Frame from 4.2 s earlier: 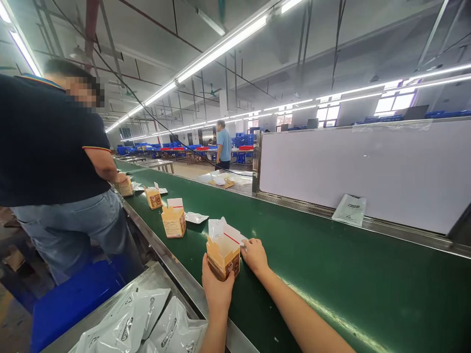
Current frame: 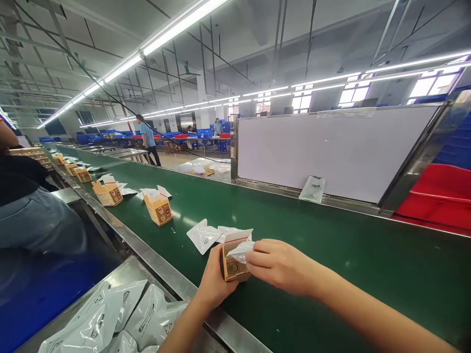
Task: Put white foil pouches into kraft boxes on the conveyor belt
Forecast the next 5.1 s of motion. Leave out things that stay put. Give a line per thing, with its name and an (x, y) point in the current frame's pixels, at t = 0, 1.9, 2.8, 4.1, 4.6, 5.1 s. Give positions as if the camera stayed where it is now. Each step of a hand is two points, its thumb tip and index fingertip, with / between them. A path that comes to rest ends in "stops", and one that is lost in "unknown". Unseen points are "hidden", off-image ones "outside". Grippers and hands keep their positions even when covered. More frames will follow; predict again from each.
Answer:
kraft box: (234, 263) (417, 313) hidden hidden hidden hidden
kraft box: (158, 208) (184, 219) (223, 251) hidden hidden hidden
kraft box: (108, 193) (108, 193) (108, 193) (108, 193) (139, 212) (180, 212)
white foil pouch: (230, 233) (230, 233) (245, 242) hidden hidden hidden
white foil pouch: (202, 235) (202, 235) (202, 235) (202, 235) (234, 240) (286, 247)
left hand: (238, 279)/(230, 245) (185, 234)/(157, 223) (220, 264)/(214, 241) (162, 234)/(155, 238) (155, 217)/(127, 223) (185, 230)/(170, 215)
right hand: (254, 261)/(255, 270) (310, 265)/(308, 249) (262, 255)/(246, 254) unknown

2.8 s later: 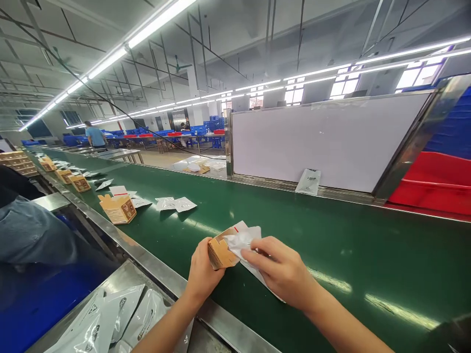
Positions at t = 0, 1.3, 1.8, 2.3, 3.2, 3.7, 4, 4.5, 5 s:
kraft box: (119, 208) (119, 208) (128, 215) (171, 212) (281, 288) hidden hidden hidden hidden
white foil pouch: (258, 274) (258, 274) (273, 259) (288, 245) hidden hidden hidden hidden hidden
bunch of white foil pouches: (175, 204) (175, 204) (175, 204) (175, 204) (175, 204) (175, 204) (175, 204) (224, 221) (198, 229)
left hand: (220, 264)/(213, 241) (159, 236)/(151, 241) (150, 220)/(121, 228) (183, 231)/(166, 217) (252, 296)/(250, 260) (254, 303)/(249, 294) (175, 239)/(174, 241) (162, 214)/(154, 210) (193, 224)/(190, 222)

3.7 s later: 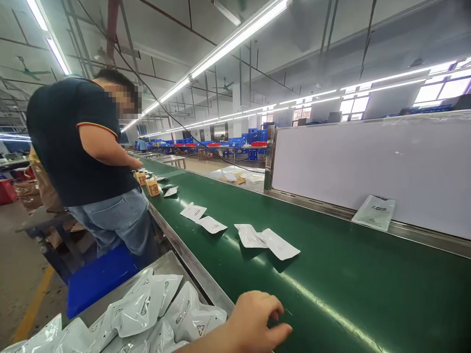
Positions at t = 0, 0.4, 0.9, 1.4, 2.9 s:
bunch of white foil pouches: (266, 240) (266, 240) (265, 236) (234, 236) hidden
left hand: (290, 335)/(284, 323) (211, 240)/(210, 242) (201, 215)/(194, 210) (227, 231)/(224, 228) unknown

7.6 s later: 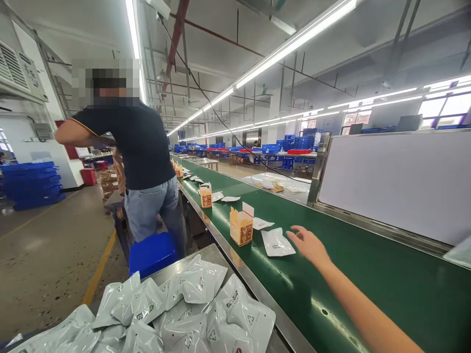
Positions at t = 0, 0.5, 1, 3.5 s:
kraft box: (206, 197) (206, 197) (206, 197) (229, 219)
white foil pouch: (277, 242) (283, 247) (283, 212) hidden
right hand: (283, 235)/(289, 236) (291, 253)/(293, 244) (309, 222)/(299, 216) unknown

